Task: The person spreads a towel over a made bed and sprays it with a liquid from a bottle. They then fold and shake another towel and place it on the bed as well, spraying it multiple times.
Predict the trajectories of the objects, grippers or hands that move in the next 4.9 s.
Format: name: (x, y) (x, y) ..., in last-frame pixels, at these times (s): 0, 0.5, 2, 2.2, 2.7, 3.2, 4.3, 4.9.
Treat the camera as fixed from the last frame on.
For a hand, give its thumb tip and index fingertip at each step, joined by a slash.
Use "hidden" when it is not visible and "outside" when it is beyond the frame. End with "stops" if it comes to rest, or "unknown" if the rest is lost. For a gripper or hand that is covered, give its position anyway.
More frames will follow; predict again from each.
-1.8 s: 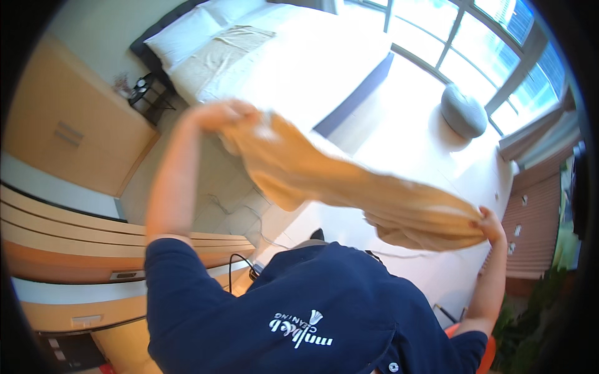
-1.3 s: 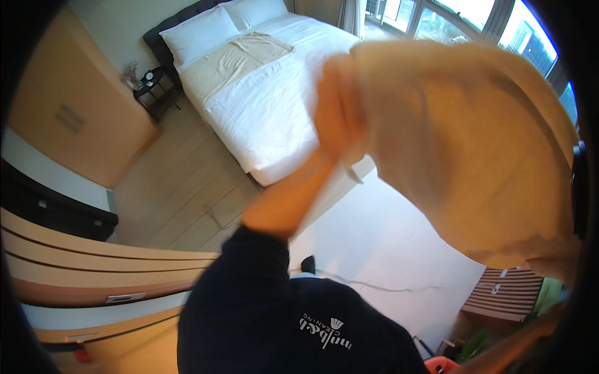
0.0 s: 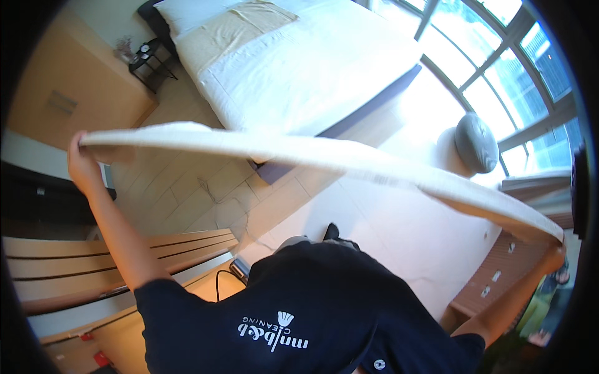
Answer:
beige bath towel: (328, 156) (306, 141) (264, 75) (271, 84) (275, 95) (285, 96) (298, 61) (300, 59)
left hand: (82, 142)/(82, 132) (97, 144)/(96, 143) (169, 155)/(169, 154) (186, 161)/(184, 161) (191, 189)/(190, 190) (235, 158)/(234, 157) (366, 87)/(364, 94) (382, 79)/(380, 83)
right hand: (560, 239)/(562, 237) (522, 54)/(521, 48) (372, 36)/(370, 34) (373, 52)/(370, 50) (392, 60)/(388, 60) (401, 72)/(400, 70) (314, 27)/(316, 28) (329, 40)/(331, 39)

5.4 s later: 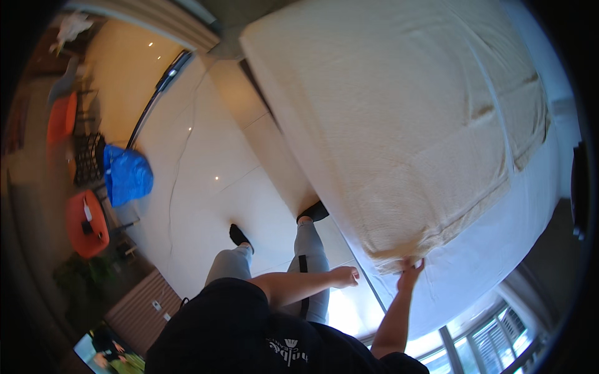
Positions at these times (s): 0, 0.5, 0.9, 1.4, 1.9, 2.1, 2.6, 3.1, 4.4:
beige bath towel: (393, 136) (408, 138) stops
white spray bottle: (88, 212) (88, 212) (88, 212) (88, 212) (88, 212) (88, 212) (94, 219) (98, 296) (159, 345)
left hand: (356, 283)/(356, 276) (191, 285)/(190, 280) (173, 297)/(174, 294) (151, 288)/(154, 289) (120, 280)/(123, 278) (118, 268)/(118, 264) (104, 254)/(106, 252) (96, 304)/(100, 307) (163, 322)/(173, 322)
right hand: (405, 259)/(421, 257) (352, 259)/(352, 260) (213, 187)/(216, 190) (97, 191)/(101, 192) (89, 213)/(90, 207) (92, 202)/(96, 203) (94, 220)/(94, 218) (99, 289)/(104, 295) (177, 360)/(193, 357)

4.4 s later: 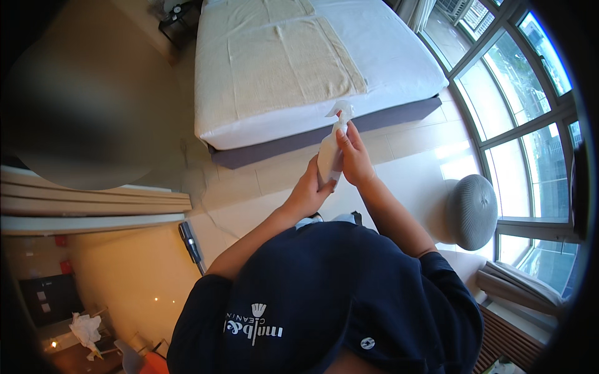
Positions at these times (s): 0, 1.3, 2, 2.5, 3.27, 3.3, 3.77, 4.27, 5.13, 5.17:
white spray bottle: (331, 152) (228, 26) (327, 57) (283, 32) (181, 116) (179, 113) (173, 86) (170, 122) (169, 24) (170, 21)
left hand: (333, 182)/(323, 156) (273, 205)/(272, 208) (239, 168)/(239, 172) (214, 200)/(214, 203) (150, 185)/(152, 185) (149, 183)/(151, 183) (121, 155)/(123, 157) (111, 127)/(112, 127) (139, 67)/(140, 68) (139, 66)/(140, 67)
right hand: (340, 131)/(334, 119) (218, 14)/(222, 19) (321, 53)/(324, 55) (290, 13)/(298, 18) (187, 121)/(195, 115) (185, 118)/(194, 112) (178, 90)/(186, 86) (178, 126)/(184, 128) (176, 26)/(184, 22) (178, 23)/(185, 19)

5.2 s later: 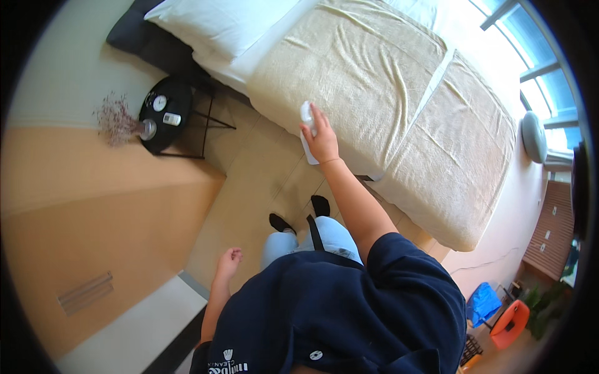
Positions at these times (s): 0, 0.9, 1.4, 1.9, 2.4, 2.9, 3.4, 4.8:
white spray bottle: (310, 137) (379, 158) (320, 105) (284, 161) (380, 219) (429, 163) (497, 151) (461, 96)
left hand: (239, 253)/(240, 251) (216, 180)/(219, 179) (207, 197)/(209, 197) (200, 198)/(202, 197) (231, 169)/(233, 168) (301, 162)/(302, 160) (273, 186)/(273, 186) (276, 193)/(276, 191)
right hand: (308, 127)/(320, 110) (419, 138)/(418, 127) (342, 73)/(342, 75) (279, 137)/(291, 130) (392, 196)/(397, 197) (443, 141)/(440, 143) (515, 139)/(508, 143) (479, 77)/(472, 80)

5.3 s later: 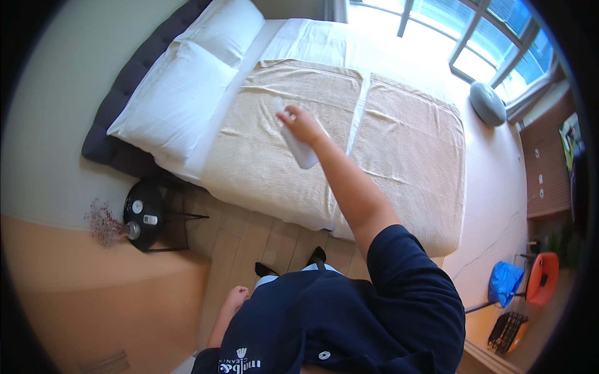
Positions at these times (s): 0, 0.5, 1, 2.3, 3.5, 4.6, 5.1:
white spray bottle: (298, 142) (364, 211) (356, 292) (467, 323) (524, 290) (535, 278) (541, 275)
left hand: (247, 292)/(248, 291) (261, 239)/(262, 238) (282, 238)/(282, 236) (421, 243)/(415, 237) (522, 220)/(521, 220) (534, 236)/(532, 234) (530, 229)/(527, 228)
right hand: (279, 114)/(287, 112) (364, 178)/(370, 173) (363, 269)/(375, 263) (458, 323)/(460, 324) (519, 294)/(518, 297) (534, 282)/(533, 282) (533, 261)/(532, 261)

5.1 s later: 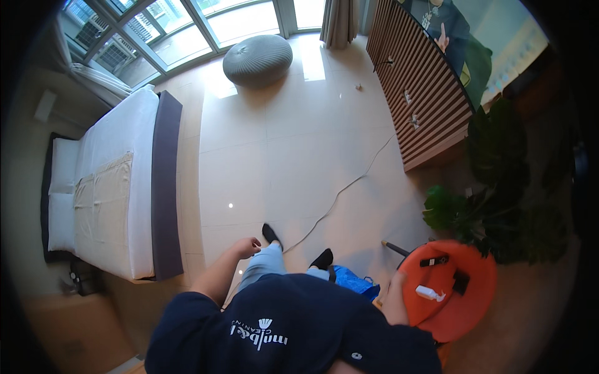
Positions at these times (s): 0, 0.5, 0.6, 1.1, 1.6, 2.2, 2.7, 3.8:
left hand: (258, 251)/(258, 247) (199, 225)/(199, 230) (192, 219)/(194, 224) (216, 232)/(219, 236) (235, 227)/(240, 228) (217, 238)/(222, 239) (110, 135)/(117, 137) (82, 43)/(81, 44)
right hand: (394, 268)/(395, 267) (196, 131)/(196, 135) (133, 123)/(136, 132) (110, 8)/(113, 14) (121, 140)/(123, 145) (196, 165)/(198, 166) (240, 106)/(244, 110) (196, 69)/(198, 71)

